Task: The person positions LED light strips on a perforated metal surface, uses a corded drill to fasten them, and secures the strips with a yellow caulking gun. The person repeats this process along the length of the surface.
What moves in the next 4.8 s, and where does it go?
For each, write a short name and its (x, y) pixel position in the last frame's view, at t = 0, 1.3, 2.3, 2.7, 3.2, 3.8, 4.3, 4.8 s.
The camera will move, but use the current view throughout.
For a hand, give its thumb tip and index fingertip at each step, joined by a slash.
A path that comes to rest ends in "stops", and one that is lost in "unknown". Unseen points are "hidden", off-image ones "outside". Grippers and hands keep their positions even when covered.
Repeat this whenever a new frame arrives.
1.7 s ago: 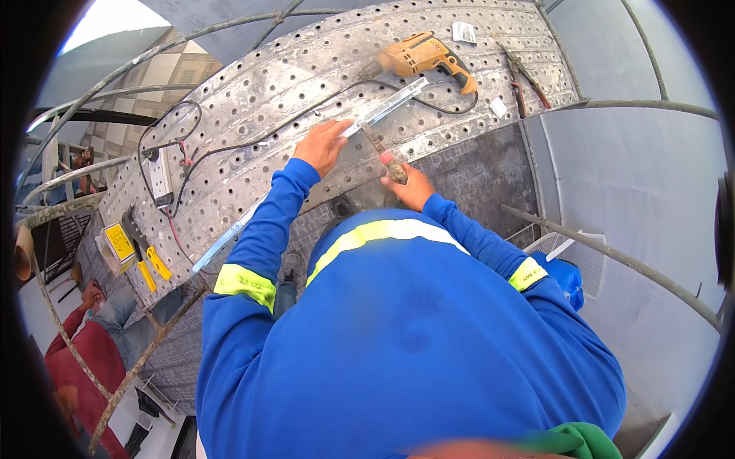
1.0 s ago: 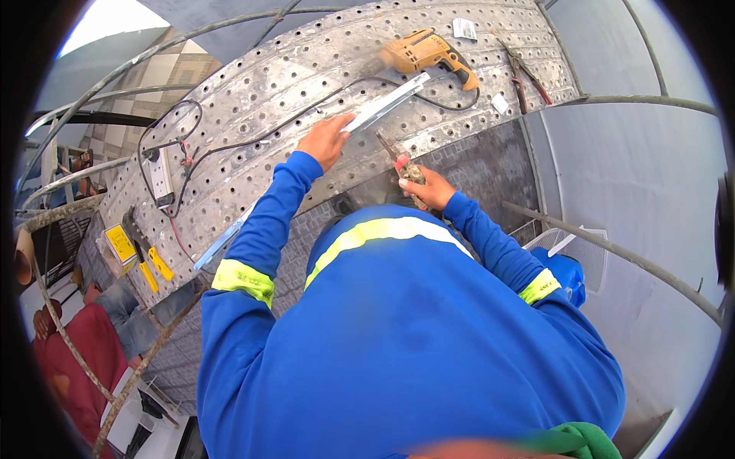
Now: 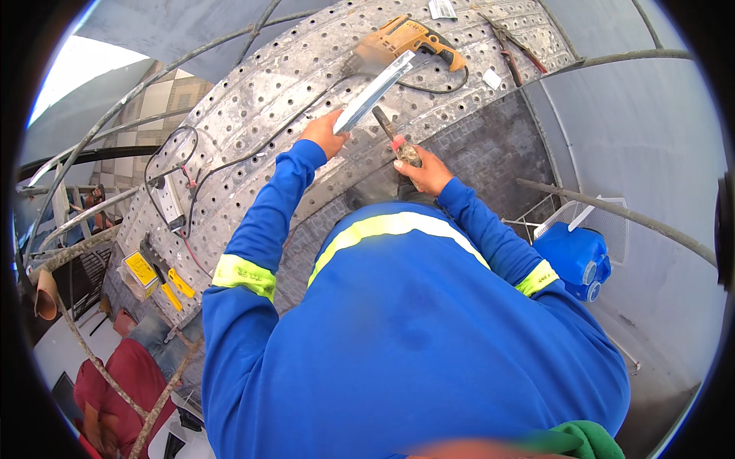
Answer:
long shiny metal channel strip: (348, 119) (349, 116) (346, 114) (347, 110) (352, 106) (340, 110) (344, 109) (329, 126)
red-handled tin snips: (401, 146) (402, 127) (397, 147) (393, 142) (386, 141) (386, 142) (385, 142) (414, 147)
left hand: (346, 134)/(345, 110) (349, 133)/(350, 113) (345, 107)/(352, 113) (348, 106)/(353, 113) (349, 110)/(353, 109) (342, 102)/(345, 103) (347, 106)/(347, 103) (328, 106)/(339, 113)
right hand: (392, 166)/(398, 151) (389, 146)/(399, 133) (391, 164)/(391, 137) (385, 162)/(391, 135) (382, 163)/(396, 147) (381, 162)/(388, 139) (381, 163)/(394, 148) (410, 162)/(413, 154)

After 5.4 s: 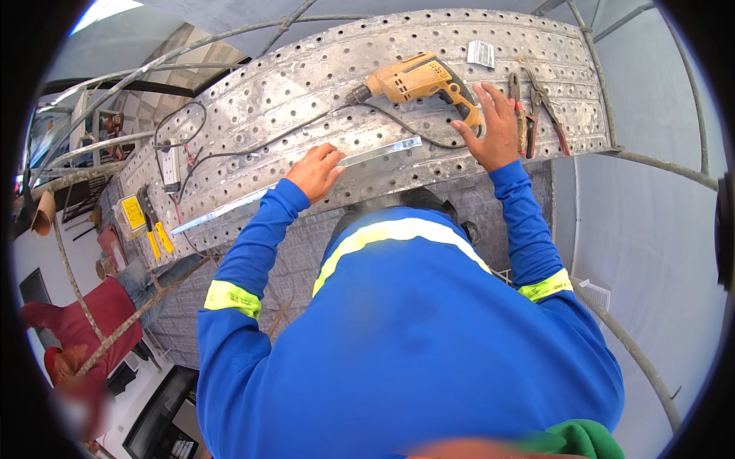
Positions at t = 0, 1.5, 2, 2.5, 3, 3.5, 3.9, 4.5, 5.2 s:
long shiny metal channel strip: (284, 184) (281, 187) (275, 192) (276, 192) (272, 190) (279, 192) (282, 197) stops
orange corded drill: (418, 79) (429, 78) (423, 65) (385, 33) (401, 148) (400, 154) (395, 180) (390, 200) (390, 200)
right hand: (457, 126)/(473, 93) (449, 87)/(454, 61) (450, 70)/(446, 63) (431, 73)/(410, 33) (430, 191)/(390, 122) (413, 199)/(376, 128) (401, 217)/(361, 150) (385, 250)/(361, 171) (382, 249)/(367, 171)

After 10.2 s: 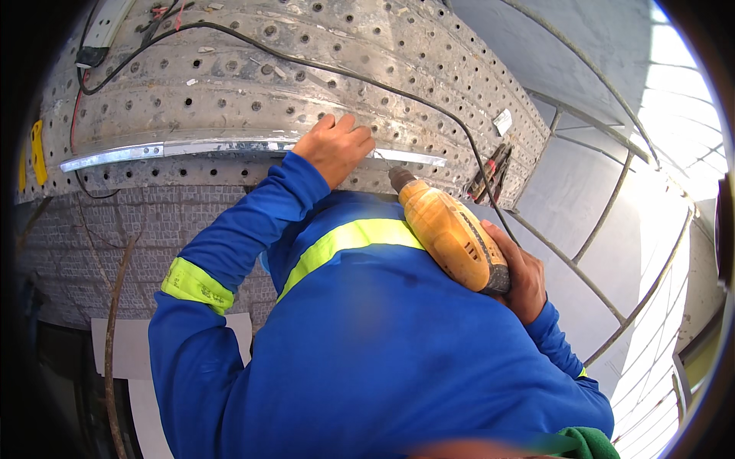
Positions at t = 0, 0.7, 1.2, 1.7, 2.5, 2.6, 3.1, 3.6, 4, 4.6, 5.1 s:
orange corded drill: (452, 235) (451, 237) (451, 236) (451, 236) (452, 235) (452, 235) (452, 235) (454, 233) (454, 232) (451, 219) (539, 137)
left hand: (353, 149)/(360, 144) (354, 149)/(360, 144) (352, 149)/(358, 145) (353, 148)/(359, 145) (355, 149)/(360, 144) (354, 149)/(360, 144) (354, 148)/(358, 145) (352, 149)/(359, 145) (353, 149)/(359, 145) (354, 154)/(360, 149) (337, 140)/(349, 137)
right hand: (472, 277)/(487, 221) (469, 277)/(483, 222) (470, 278)/(483, 220) (469, 275)/(483, 221) (471, 276)/(483, 220) (471, 276)/(483, 220) (473, 275)/(484, 218) (473, 275)/(485, 217) (475, 274)/(485, 217) (480, 263)/(484, 203) (543, 168)/(516, 151)

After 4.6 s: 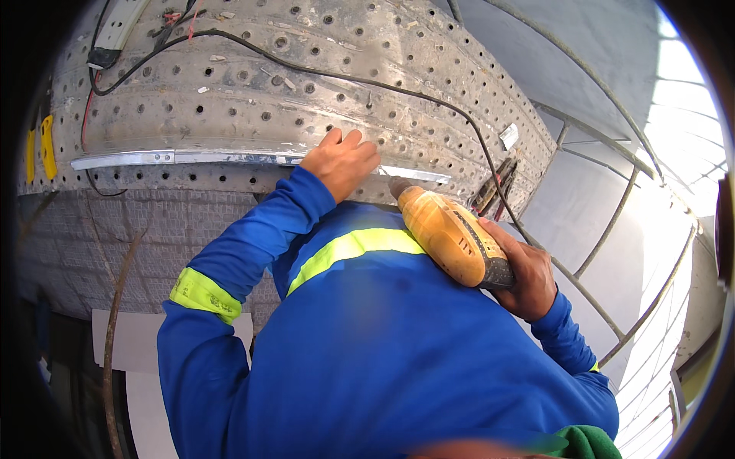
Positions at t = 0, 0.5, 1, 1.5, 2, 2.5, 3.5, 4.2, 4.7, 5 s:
long shiny metal channel strip: (258, 157) (260, 138) (258, 114) (313, 117) (273, 114) (278, 109) (278, 109) (286, 108) (283, 131) (281, 137)
orange corded drill: (450, 236) (543, 156) (489, 114) (490, 120) stops
black rivet gun with yellow handles: (42, 132) (42, 132) (42, 132) (42, 132) (42, 132) hidden (472, 356) (442, 278) (424, 272) (424, 270)
left hand: (361, 165)/(367, 160) (345, 151)/(356, 148) (332, 130)/(340, 112) (315, 127)/(327, 105) (197, 142)/(180, 120) unknown
right hand: (479, 278)/(484, 220) (547, 185)/(520, 167) (485, 119)/(464, 111) (490, 144)/(492, 135) (514, 163)/(516, 154) (427, 218)/(432, 205) (479, 291)/(455, 272) (450, 249)/(426, 213) (412, 225)/(390, 210) (406, 213)/(389, 208)

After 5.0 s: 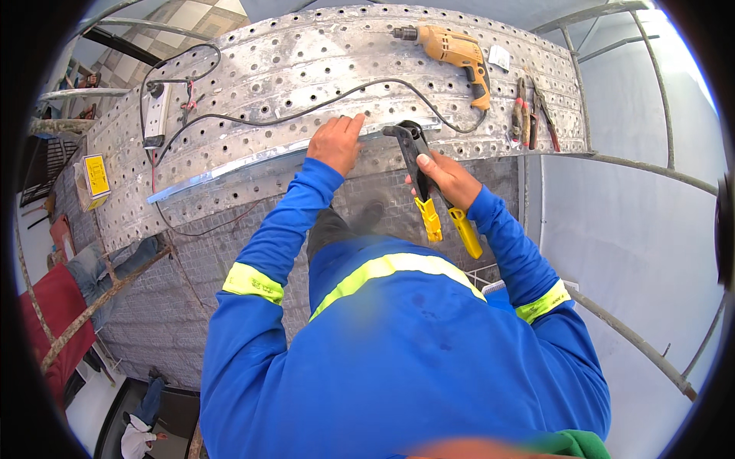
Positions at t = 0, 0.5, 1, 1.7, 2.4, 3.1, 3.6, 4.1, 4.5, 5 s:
black rivet gun with yellow handles: (430, 181) (432, 176) (433, 170) (433, 182) (422, 176) (435, 177) (433, 190) (429, 203) (437, 209) (427, 211)
left hand: (361, 145)/(363, 119) (355, 138)/(360, 129) (357, 139)/(364, 121) (478, 231)/(458, 202) (450, 217)/(446, 199) (439, 202)/(442, 198) (457, 230)/(450, 210) (470, 255)/(451, 218) (468, 253)/(451, 227) (466, 256)/(453, 226)
right hand: (419, 158)/(413, 169) (422, 149)/(421, 170) (405, 151)/(433, 161) (389, 174)/(417, 171) (386, 158)/(410, 159) (473, 229)/(468, 208) (421, 222)/(429, 211) (414, 227)/(418, 215) (406, 233)/(420, 223) (405, 230)/(421, 218)

